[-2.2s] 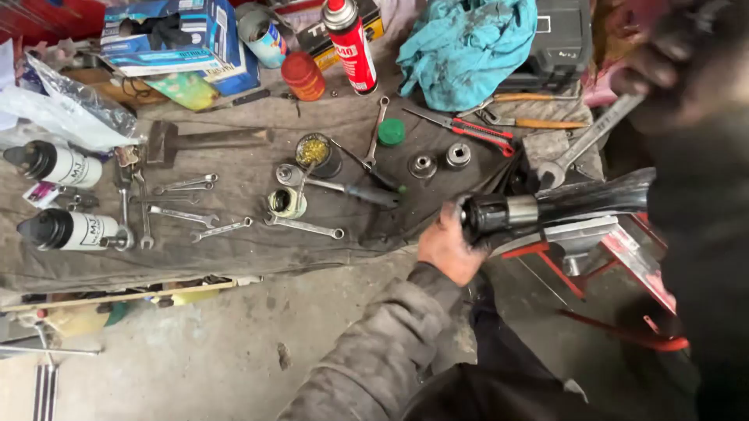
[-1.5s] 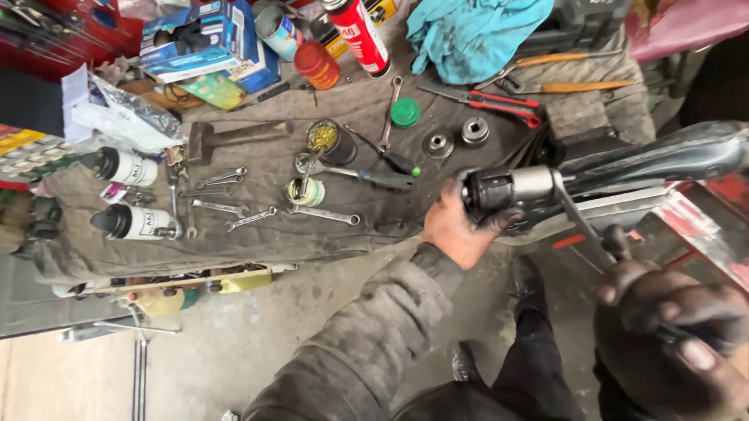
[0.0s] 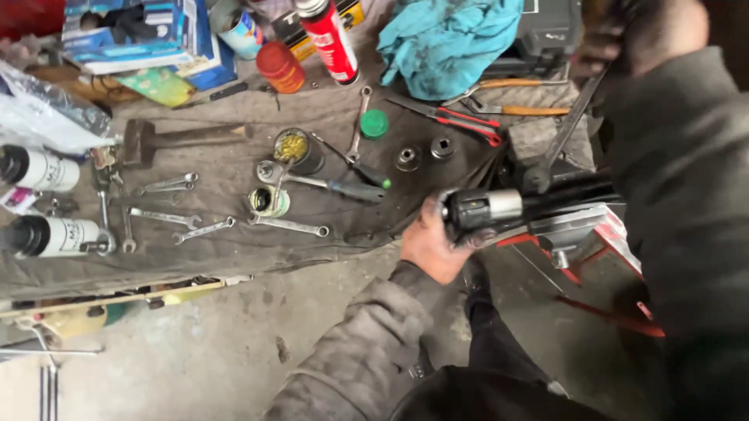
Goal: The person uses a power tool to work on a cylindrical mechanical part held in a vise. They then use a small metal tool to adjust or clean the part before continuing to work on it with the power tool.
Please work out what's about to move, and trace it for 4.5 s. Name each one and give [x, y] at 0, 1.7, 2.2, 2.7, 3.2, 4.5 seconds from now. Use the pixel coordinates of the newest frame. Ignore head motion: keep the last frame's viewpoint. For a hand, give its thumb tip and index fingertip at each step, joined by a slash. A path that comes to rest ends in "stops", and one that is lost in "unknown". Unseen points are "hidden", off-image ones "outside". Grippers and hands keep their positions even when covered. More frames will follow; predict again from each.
large steel combination wrench: [578, 111] hidden [559, 113] [638, 145] [611, 257] [609, 114]
slim steel wrench: [444, 207] hidden [466, 212] [450, 206] [457, 203] [451, 201]
left hand: [492, 236]/[451, 194] [500, 238]/[464, 196] [496, 239]/[461, 200] [498, 235]/[456, 192] [509, 231]/[463, 188] [495, 231]/[456, 191]

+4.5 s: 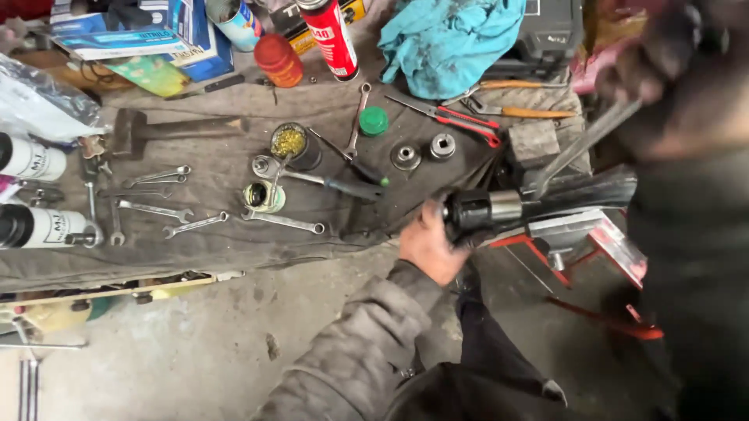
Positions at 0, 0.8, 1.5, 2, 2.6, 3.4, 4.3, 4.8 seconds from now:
large steel combination wrench: [602, 129] [591, 262] [587, 89] [609, 243] [573, 225] [608, 147] [577, 253] [549, 106]
left hand: [487, 239]/[450, 198] [492, 234]/[451, 198] [486, 239]/[447, 202] [490, 235]/[451, 195] [488, 233]/[447, 195] [485, 237]/[449, 195] [506, 231]/[458, 191] [514, 236]/[473, 189]
right hand: [712, 27]/[679, 69] [695, 282]/[675, 261] outside/[617, 19] [748, 312]/[711, 278] [592, 279]/[626, 271] outside/[713, 79] [651, 343]/[637, 325] [548, 1]/[532, 17]

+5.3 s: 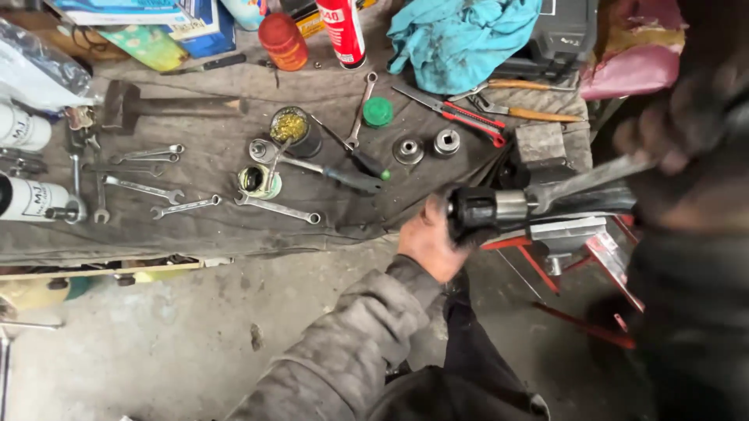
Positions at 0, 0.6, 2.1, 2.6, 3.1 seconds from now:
large steel combination wrench: [614, 172] [591, 265] [594, 262] [583, 176] [576, 114]
left hand: [486, 237]/[450, 193] [505, 237]/[462, 193] [503, 236]/[460, 191] [500, 239]/[462, 204] [494, 237]/[455, 196]
right hand: [737, 100]/[714, 123] [690, 350]/[653, 333] [691, 372]/[665, 349] unknown

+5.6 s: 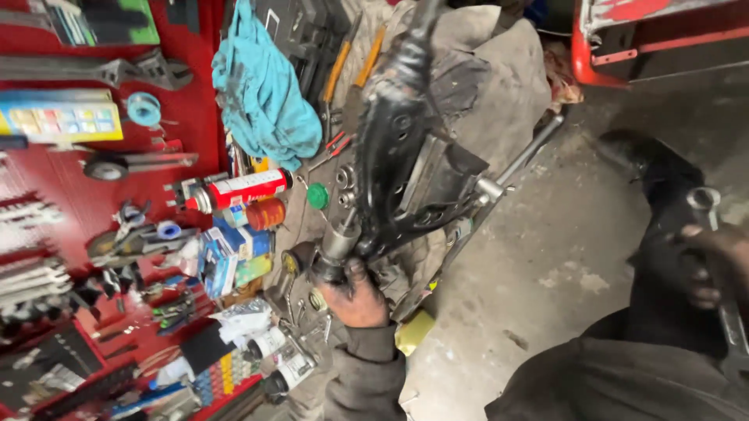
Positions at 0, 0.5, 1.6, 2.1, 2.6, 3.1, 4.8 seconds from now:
large steel combination wrench: [723, 287] hidden hidden [373, 111] [394, 77] [382, 243] [355, 252]
left hand: [357, 262]/[333, 245] [362, 255]/[319, 244] [390, 251]/[350, 245] [397, 259]/[350, 238] [395, 252]/[351, 241] [391, 247]/[347, 240] [378, 234]/[347, 229]
right hand: [712, 243]/[702, 249] [417, 396]/[433, 364] unknown

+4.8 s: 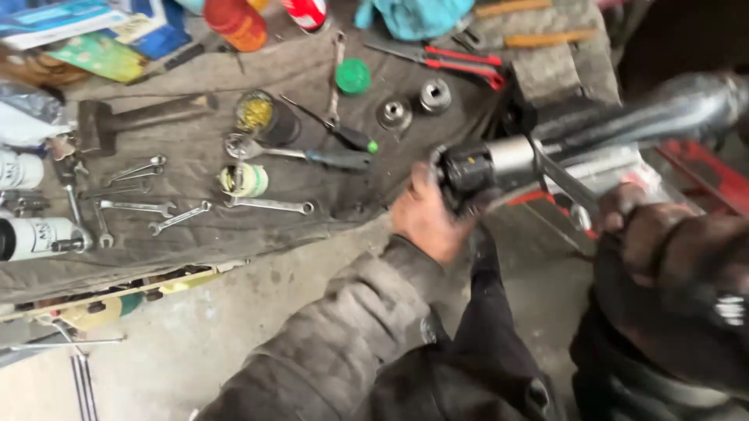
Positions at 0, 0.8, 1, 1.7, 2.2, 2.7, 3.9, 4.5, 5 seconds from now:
large steel combination wrench: [588, 201] [546, 70] [538, 47] [566, 128] [553, 130] [568, 135] [636, 150] [593, 116] [585, 85]
slim steel wrench: [438, 167] hidden hidden hidden hidden hidden [453, 254] [462, 228] [428, 143]
left hand: [494, 195]/[442, 162] [495, 216]/[446, 173] [494, 208]/[449, 168] [476, 199]/[429, 162] [479, 200]/[441, 165] [471, 201]/[435, 139] [487, 284]/[462, 244] [468, 212]/[489, 190] [437, 80]/[442, 77]

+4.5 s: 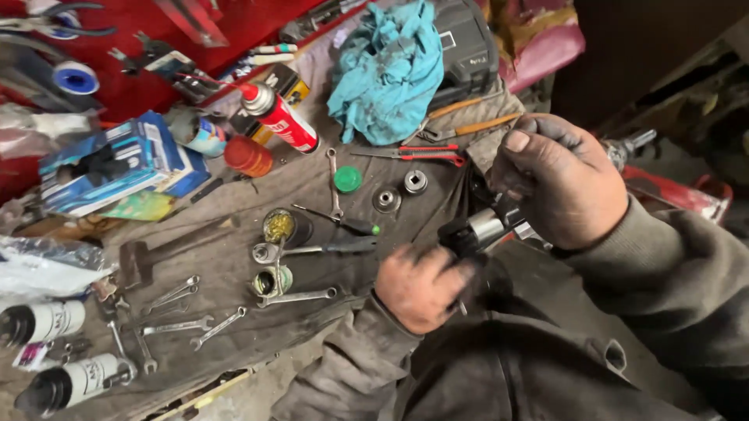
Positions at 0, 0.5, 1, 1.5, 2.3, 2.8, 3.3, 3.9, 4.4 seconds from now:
large steel combination wrench: [510, 201] [499, 184] [501, 199] [502, 203] [509, 209] [507, 208] [522, 213] [516, 208] [515, 207]
slim steel wrench: [456, 292] [409, 229] [438, 288] [429, 280] [437, 273] [417, 240] [437, 283] [405, 219] [434, 293]
left hand: [457, 278]/[466, 259] [402, 182]/[405, 177] [434, 295]/[442, 309] [435, 256]/[418, 233] [462, 281]/[449, 256] [413, 233]/[408, 237] [472, 325]/[452, 279] [403, 185]/[392, 191] [456, 324]/[429, 284]
right hand: [520, 138]/[521, 154] [537, 126]/[545, 162] [528, 135]/[536, 164] [531, 136]/[535, 164] [526, 139]/[529, 163] [531, 149]/[533, 169] [541, 168]/[539, 186] stops

